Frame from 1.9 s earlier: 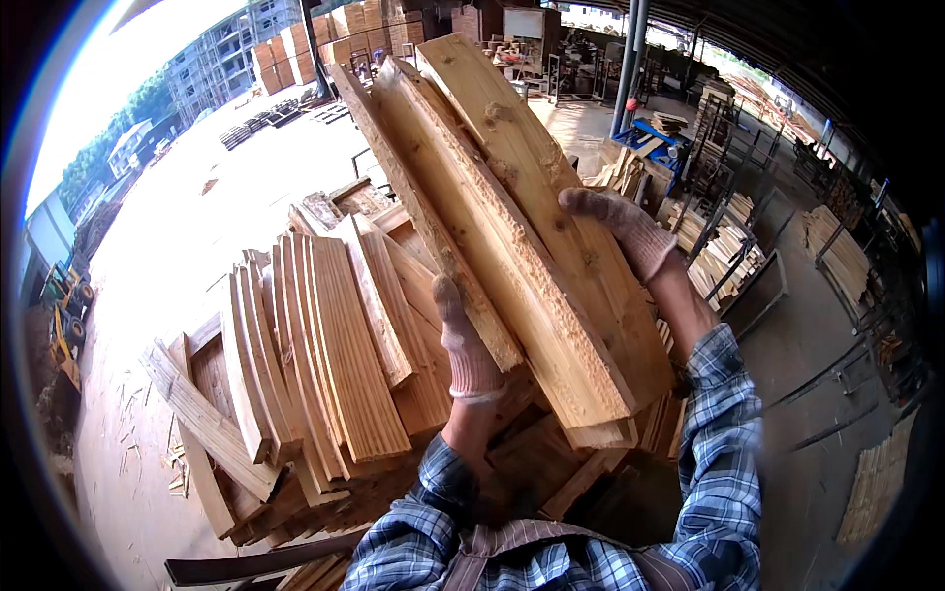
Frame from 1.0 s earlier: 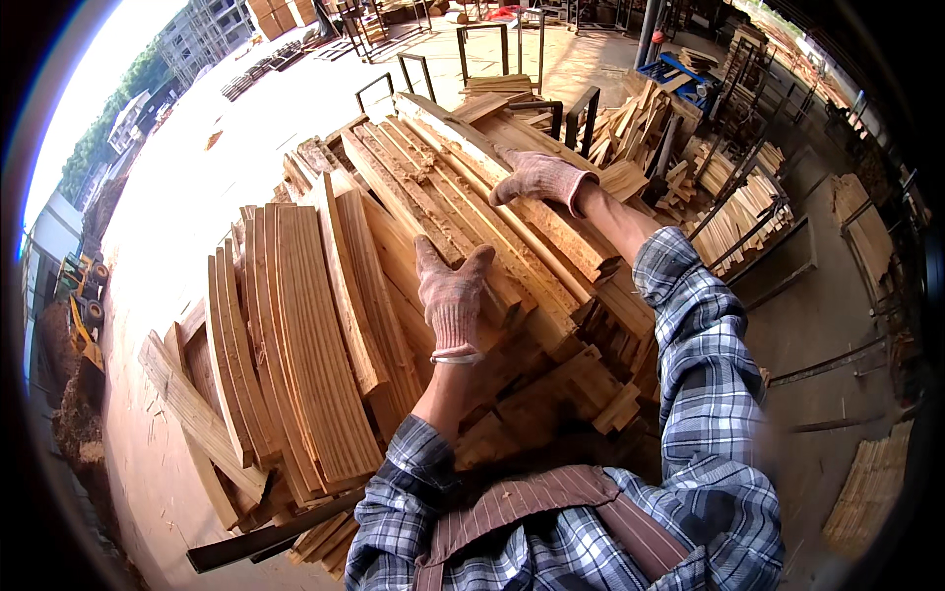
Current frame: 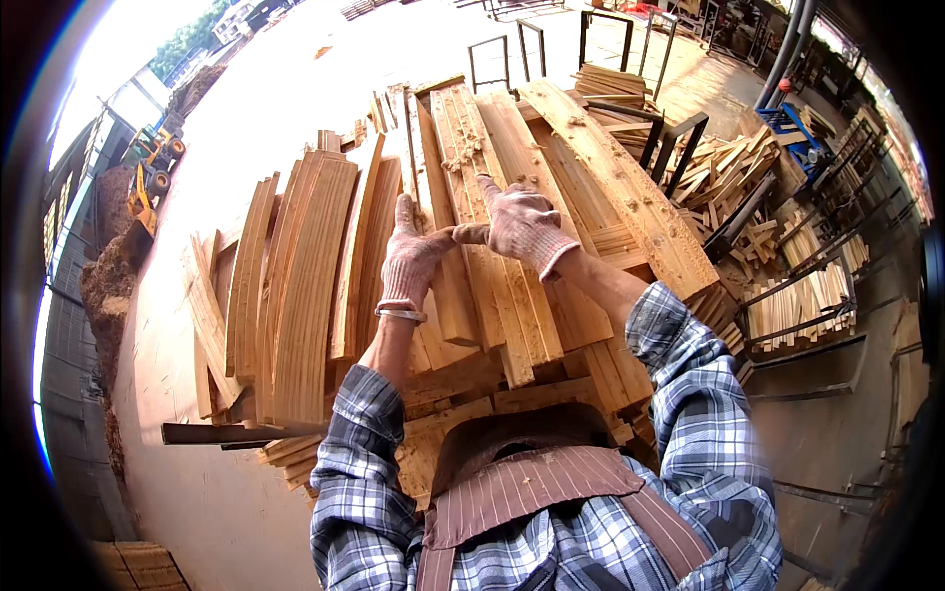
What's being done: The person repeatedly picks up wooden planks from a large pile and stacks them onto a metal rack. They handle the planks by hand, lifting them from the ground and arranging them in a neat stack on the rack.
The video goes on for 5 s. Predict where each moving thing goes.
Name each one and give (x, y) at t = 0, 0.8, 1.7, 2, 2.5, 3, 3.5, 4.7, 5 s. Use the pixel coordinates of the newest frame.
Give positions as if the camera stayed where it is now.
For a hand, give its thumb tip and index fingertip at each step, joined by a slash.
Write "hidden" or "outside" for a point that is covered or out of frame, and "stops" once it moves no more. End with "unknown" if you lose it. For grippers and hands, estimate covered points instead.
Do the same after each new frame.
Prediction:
rough bark-faced plank: (421, 214) (200, 326) (237, 281) (237, 281) (237, 281) (237, 281) (237, 281) (246, 294) (246, 302)
wide knotty plank: (623, 180) (623, 180) (623, 180) (623, 180) (614, 189) (630, 175) (646, 174) (590, 201) (568, 209)
rough-sawn plank: (495, 222) (475, 217) (531, 191) (560, 218) (508, 233) stops
broad smooth plank: (447, 244) (245, 317) (290, 315) stops
left hand: (459, 229)/(408, 201) (230, 322)/(212, 288) (175, 333)/(176, 307) (155, 285)/(157, 232) (523, 203)/(521, 200) (448, 177)/(428, 162) (249, 203)/(233, 176) (265, 253)/(230, 222) (263, 251)/(231, 228)
right hand: (475, 230)/(493, 180) (473, 197)/(499, 133) (364, 228)/(410, 176) (540, 239)/(564, 174) (647, 215)/(650, 170) (617, 181)/(621, 135) (638, 166)/(628, 169) (595, 185)/(603, 156) (440, 213)/(454, 191)

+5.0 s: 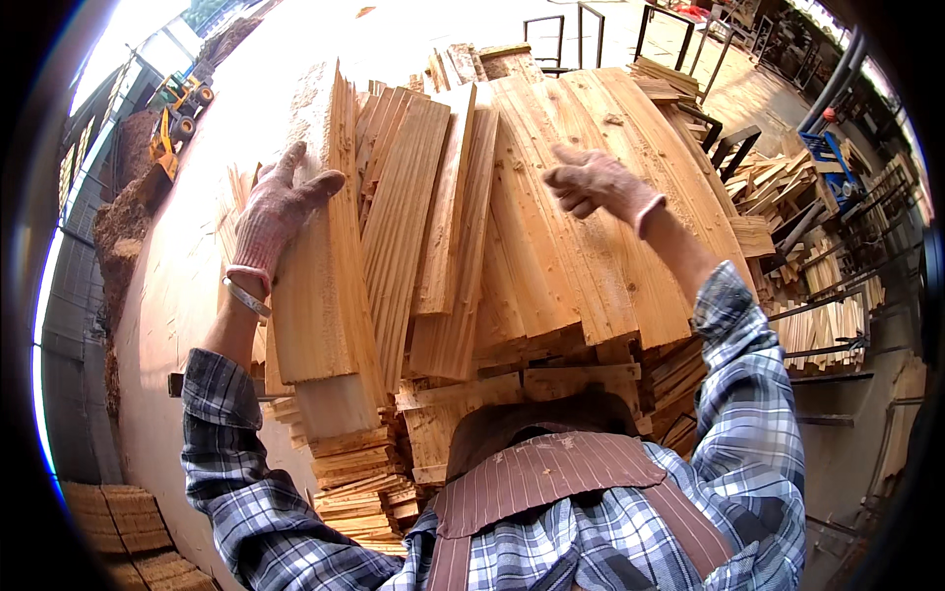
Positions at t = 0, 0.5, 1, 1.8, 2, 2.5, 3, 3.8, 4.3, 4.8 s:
rough bark-faced plank: (313, 236) (328, 219) (336, 208) stops
smooth straight-grained plank: (446, 199) (450, 192) (627, 169) (633, 176) (603, 171) (580, 180) (585, 182) (633, 198) (658, 367) (659, 315)
long pale plank: (472, 236) (466, 235) (671, 203) (682, 195) (677, 194) (707, 166) (692, 165) (722, 184) stops
left hand: (338, 181)/(293, 153) (330, 181)/(300, 152) (341, 191)/(306, 153) (650, 174)/(607, 135) (598, 170)/(575, 143) (562, 176)/(540, 161) (559, 177)/(539, 157) (632, 196)/(597, 166) (530, 422)/(546, 385) (529, 374)/(533, 359)
right hand: (547, 173)/(552, 154) (428, 192)/(486, 151) (621, 150)/(637, 106) (670, 165)/(674, 148) (675, 183)/(665, 158) (683, 183)/(688, 135) (667, 181)/(681, 144) (583, 156)/(591, 126) (646, 382)/(650, 343) (629, 344)/(637, 312)

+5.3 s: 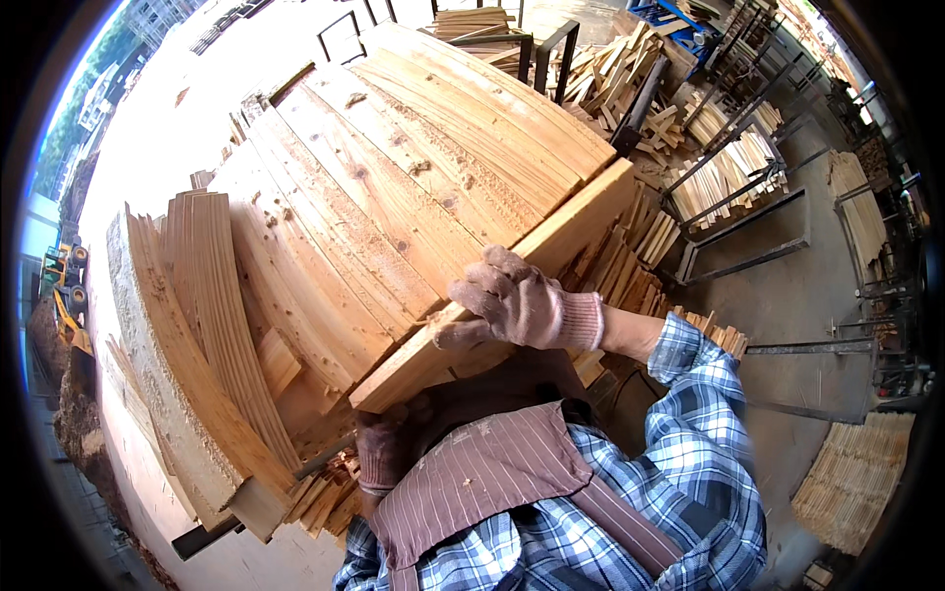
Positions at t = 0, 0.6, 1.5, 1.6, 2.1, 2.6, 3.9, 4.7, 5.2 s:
rough bark-faced plank: (160, 362) (160, 362) (160, 362) (160, 362) (189, 356) (229, 230) (394, 250) stops
smooth straight-grained plank: (499, 281) (425, 236) (361, 205) (278, 238) (177, 403) (154, 386) stops
broad smooth plank: (204, 384) (204, 384) (204, 384) (204, 384) (204, 384) (204, 384) (194, 377) (326, 143) (385, 122)
bundle of thin planks: (214, 310) (214, 310) (214, 310) (214, 310) (214, 310) (214, 310) (214, 310) (214, 310) (245, 319)
left hand: (404, 403)/(400, 382) (387, 443)/(387, 424) (221, 566)/(215, 546) (164, 544)/(155, 518) (134, 403)/(121, 375) (187, 364)/(161, 307) (130, 346)/(124, 333) (171, 337)/(147, 308) (259, 283)/(258, 271)
right hand: (474, 323)/(440, 320) (439, 260)/(381, 257) (340, 243)/(315, 180) (201, 271)/(224, 197) (145, 352)/(144, 268) (196, 225)/(182, 177) (154, 346)/(175, 258) (313, 156)/(287, 100) (396, 147)/(358, 120)

